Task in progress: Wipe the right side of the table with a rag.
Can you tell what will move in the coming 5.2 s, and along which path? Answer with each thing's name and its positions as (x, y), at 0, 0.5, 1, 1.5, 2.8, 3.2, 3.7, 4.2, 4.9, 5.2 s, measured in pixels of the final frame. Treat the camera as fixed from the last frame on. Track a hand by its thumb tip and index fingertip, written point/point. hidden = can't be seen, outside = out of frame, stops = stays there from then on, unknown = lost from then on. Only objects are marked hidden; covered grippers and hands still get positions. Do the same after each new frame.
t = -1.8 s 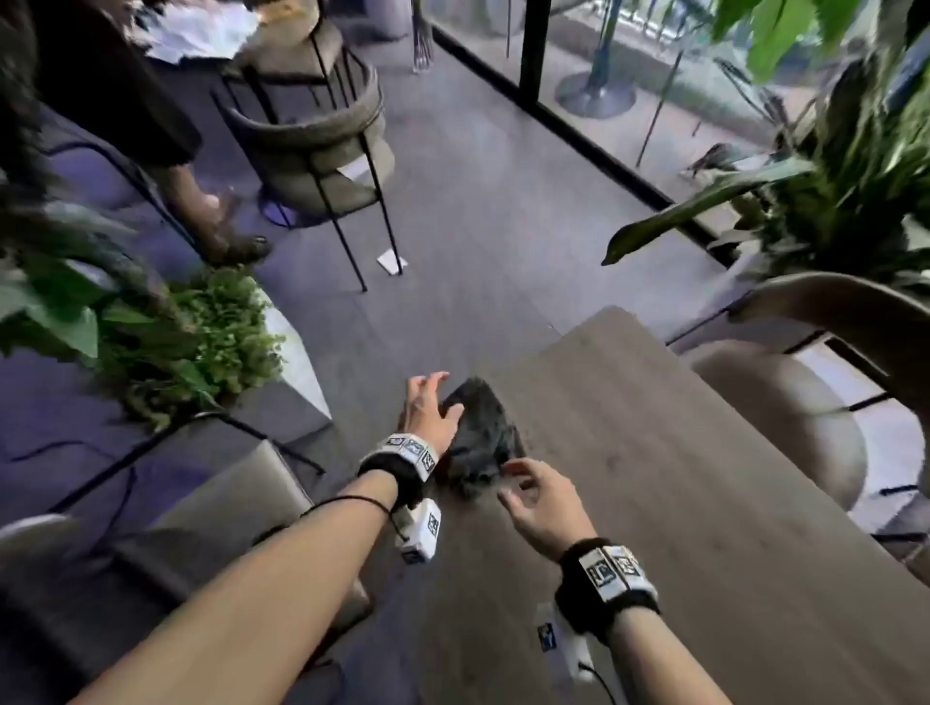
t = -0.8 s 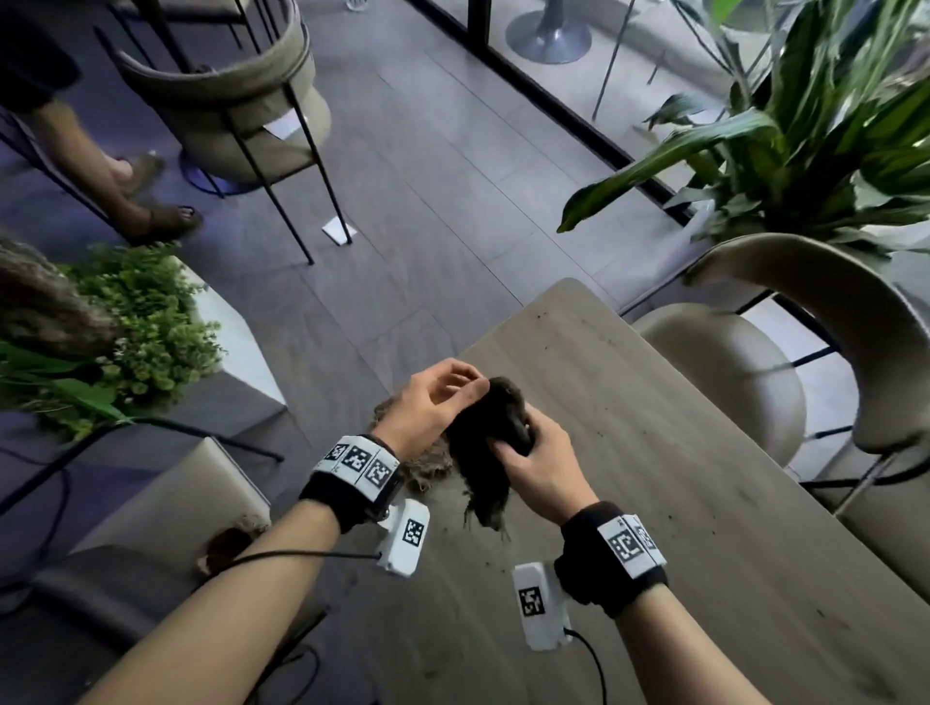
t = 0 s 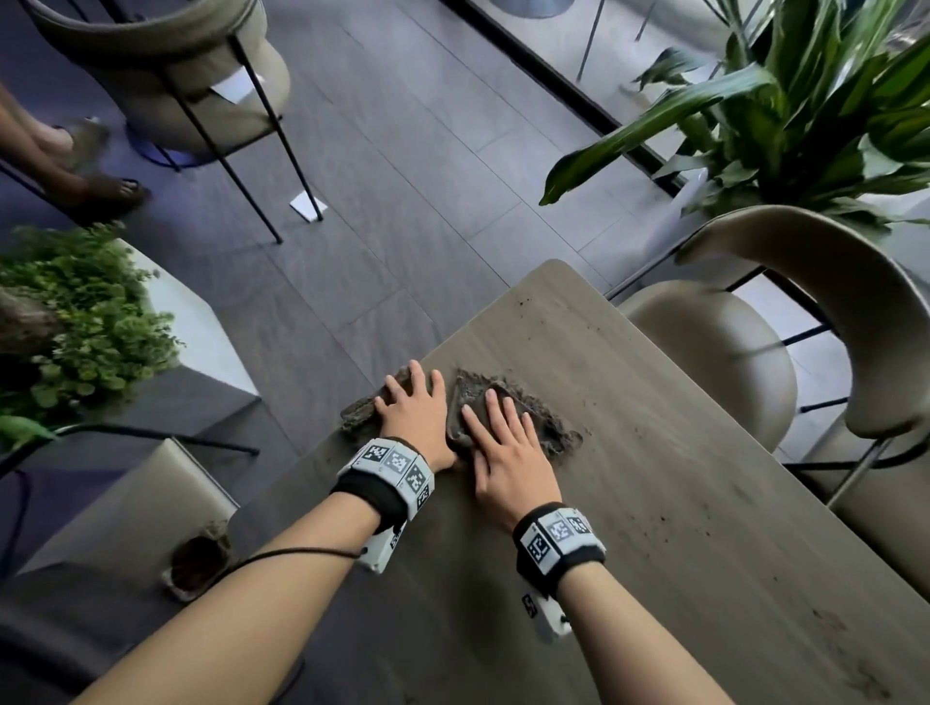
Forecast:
dark gray frayed rag: (509, 411) (534, 373) (562, 278) (491, 352) (524, 327) (575, 269) (492, 365) (606, 304) (575, 358) (640, 326)
right hand: (472, 448)/(468, 404) (535, 406)/(502, 363) (581, 300)/(553, 271) (498, 372)/(468, 331) (517, 354)/(493, 308) (599, 286)/(579, 254) (499, 394)/(469, 350) (635, 332)/(608, 293) (600, 389)/(560, 341) (666, 347)/(639, 313)

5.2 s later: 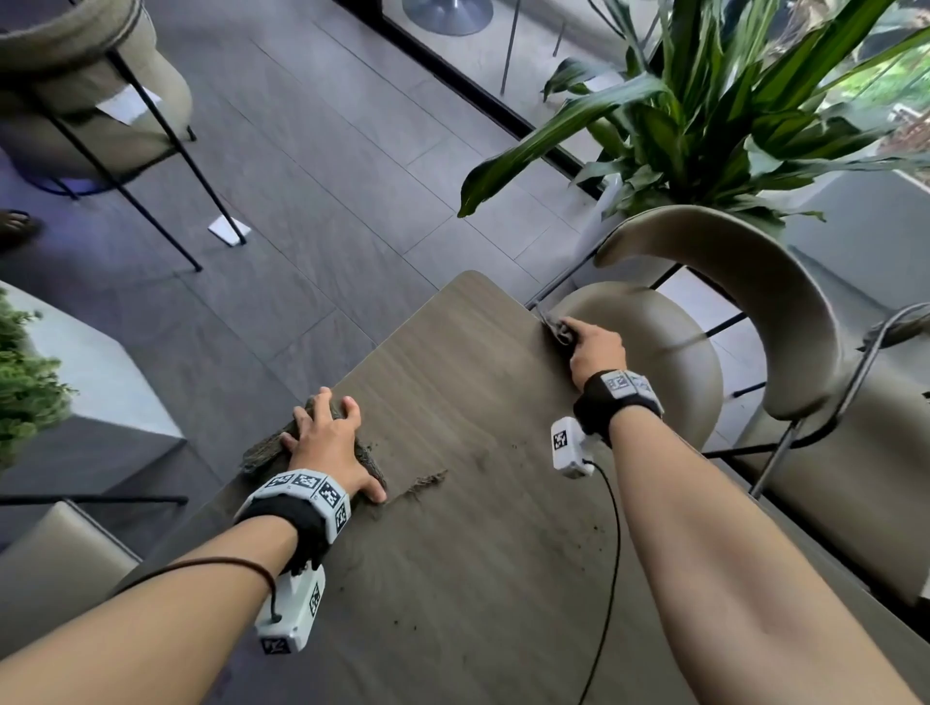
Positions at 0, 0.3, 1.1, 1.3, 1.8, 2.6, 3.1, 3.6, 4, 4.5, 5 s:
dark gray frayed rag: (559, 333) (477, 384) (569, 350) (509, 410) (547, 411) (508, 460) (600, 380) (517, 472) (598, 411) (542, 429) (597, 440)
left hand: (387, 500)/(350, 405) (387, 501)/(349, 403) (388, 502)/(347, 403) (389, 503)/(346, 400) (470, 482)/(454, 370) stops
right hand: (587, 351)/(560, 319) (516, 426)/(486, 370) (598, 379)/(576, 339) (538, 446)/(511, 390) (563, 448)/(541, 390) (513, 501)/(490, 440) (627, 411)/(607, 368) (519, 511)/(498, 450) (617, 450)/(597, 399) (558, 466)/(538, 415) (617, 488)/(597, 434)

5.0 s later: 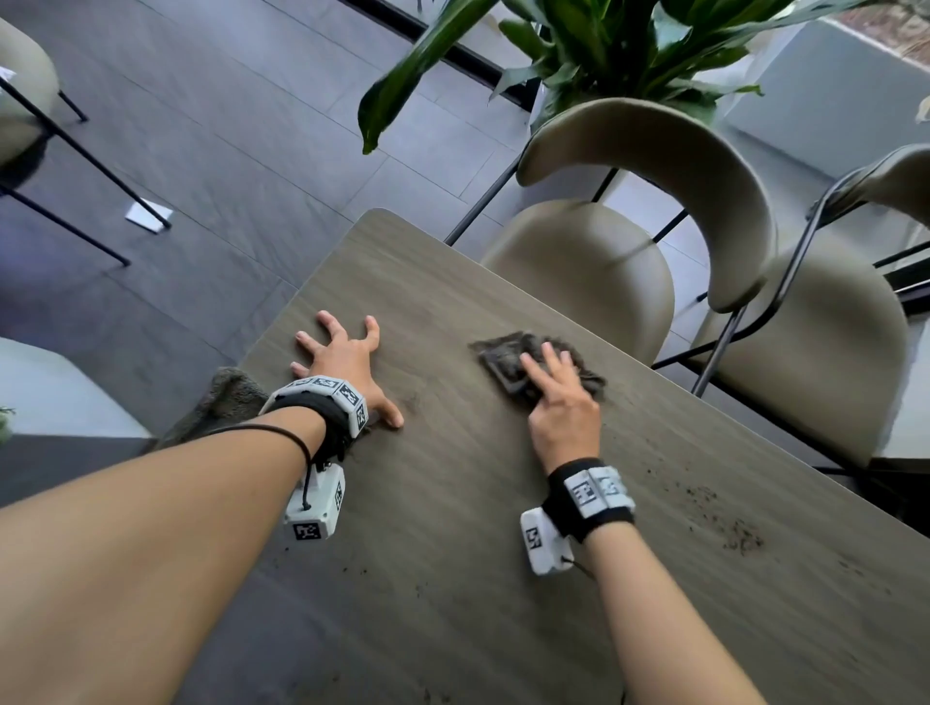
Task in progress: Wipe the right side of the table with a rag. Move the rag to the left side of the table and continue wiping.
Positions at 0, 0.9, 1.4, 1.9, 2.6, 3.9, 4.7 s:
dark gray frayed rag: (526, 363) (469, 415) (544, 309) (493, 336) (388, 495) (335, 514) (321, 459)
olive-brown fluffy rag: (222, 403) (222, 403) (222, 403) (222, 403) (236, 436) (468, 324) (445, 356)
left hand: (404, 427)/(373, 319) (405, 427)/(373, 319) (405, 426)/(374, 318) (404, 428)/(372, 317) (272, 478)/(263, 417) (440, 315)/(462, 304) (177, 513)/(204, 466)
right hand: (551, 406)/(526, 357) (497, 460)/(468, 403) (575, 324)/(554, 294) (494, 375)/(485, 324) (387, 539)/(365, 494) (327, 536)/(306, 481) (330, 510)/(303, 452)

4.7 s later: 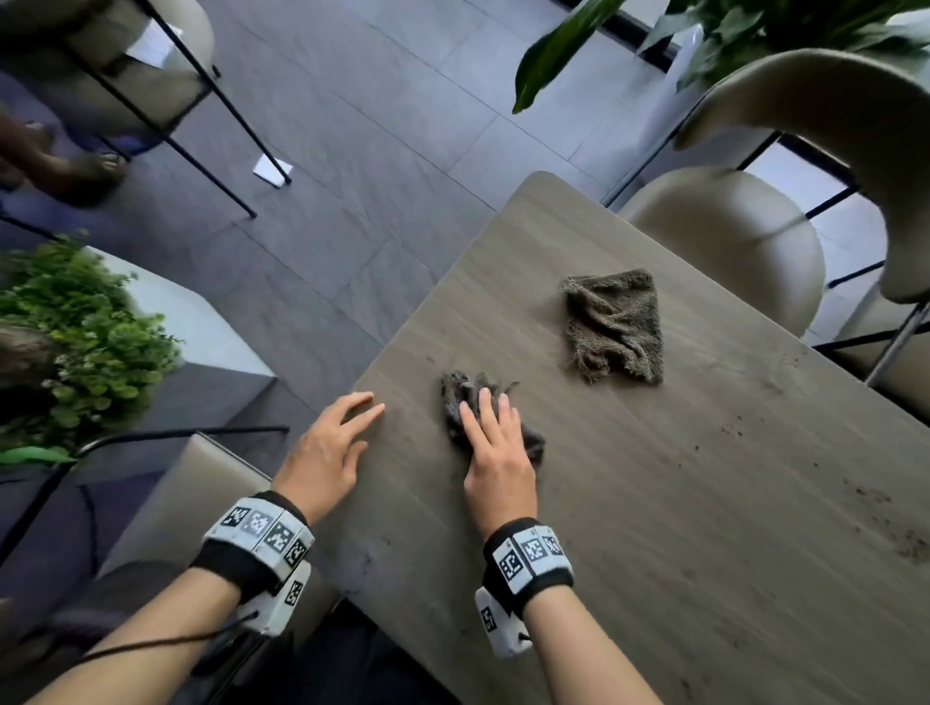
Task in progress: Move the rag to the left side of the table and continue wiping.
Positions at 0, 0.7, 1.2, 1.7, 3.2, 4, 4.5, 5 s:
dark gray frayed rag: (484, 413) (446, 352) (439, 342) (392, 437) (497, 300) (508, 312) (421, 491) (480, 420)
left hand: (358, 446)/(380, 407) (366, 435)/(381, 407) (357, 458)/(368, 434) (315, 453)/(346, 414) (362, 450)/(384, 415) (397, 402)/(418, 369) (401, 401)/(423, 365) (424, 431)/(426, 369)
right hand: (490, 460)/(469, 404) (456, 381)/(436, 340) (477, 369)/(451, 336) (396, 466)/(371, 435) (523, 340)/(499, 291) (521, 335)/(509, 304) (395, 531)/(372, 515) (507, 466)/(487, 422)

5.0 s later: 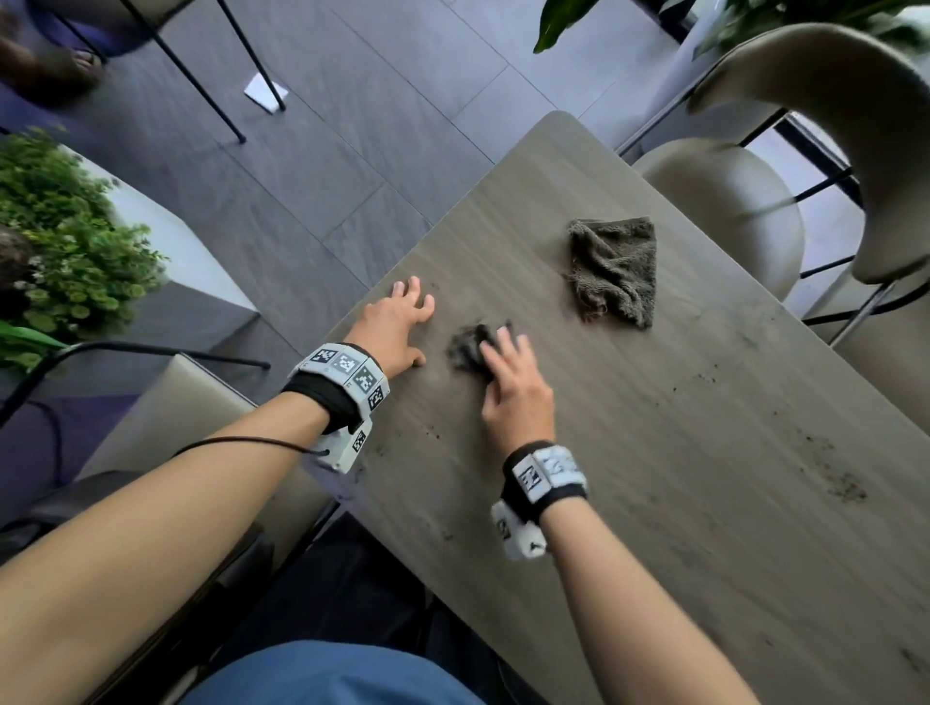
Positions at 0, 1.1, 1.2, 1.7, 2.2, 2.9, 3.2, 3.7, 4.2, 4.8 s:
dark gray frayed rag: (478, 347) (411, 443) (463, 407) (507, 412) (571, 368) (505, 479) (647, 365) (505, 490) (565, 370) (552, 364)
left hand: (423, 354)/(428, 296) (427, 354)/(425, 294) (432, 364)/(422, 294) (458, 383)/(415, 293) (467, 390)/(416, 297) (467, 390)/(416, 298) (466, 390)/(416, 298) (465, 389)/(418, 296) (465, 387)/(420, 297) (470, 372)/(422, 313)
right hand: (500, 393)/(485, 350) (435, 485)/(414, 445) (481, 444)/(469, 408) (520, 451)/(506, 416) (591, 406)/(583, 370) (527, 517)/(515, 482) (661, 397)/(650, 365) (521, 537)/(507, 498) (575, 412)/(568, 375) (572, 403)/(563, 363)

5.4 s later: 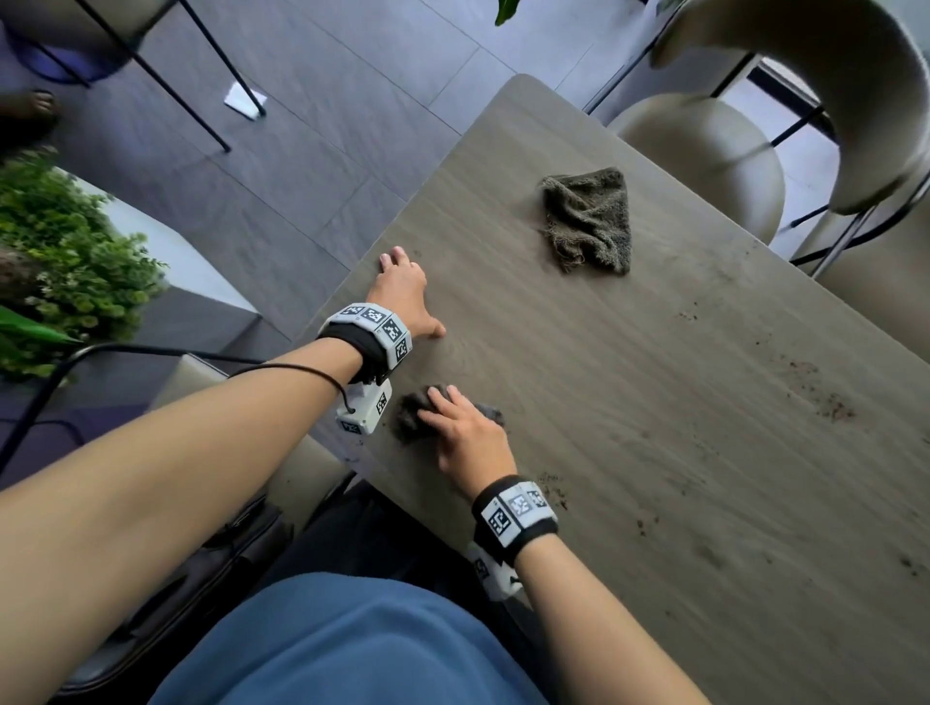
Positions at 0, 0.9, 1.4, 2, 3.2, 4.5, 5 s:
dark gray frayed rag: (433, 413) (478, 442) (560, 405) (508, 375) (303, 382) (311, 483) (418, 352)
left hand: (446, 326)/(402, 263) (445, 343)/(409, 279) (450, 353)/(412, 278) (341, 381)/(357, 361) (273, 368)/(288, 350) (314, 409)/(295, 345) (324, 427)/(340, 346)
right hand: (446, 454)/(419, 420) (520, 463)/(485, 439) (575, 451)/(561, 410) (525, 409)/(515, 375) (327, 407)/(307, 392) (337, 497)/(317, 484) (439, 397)/(424, 350)

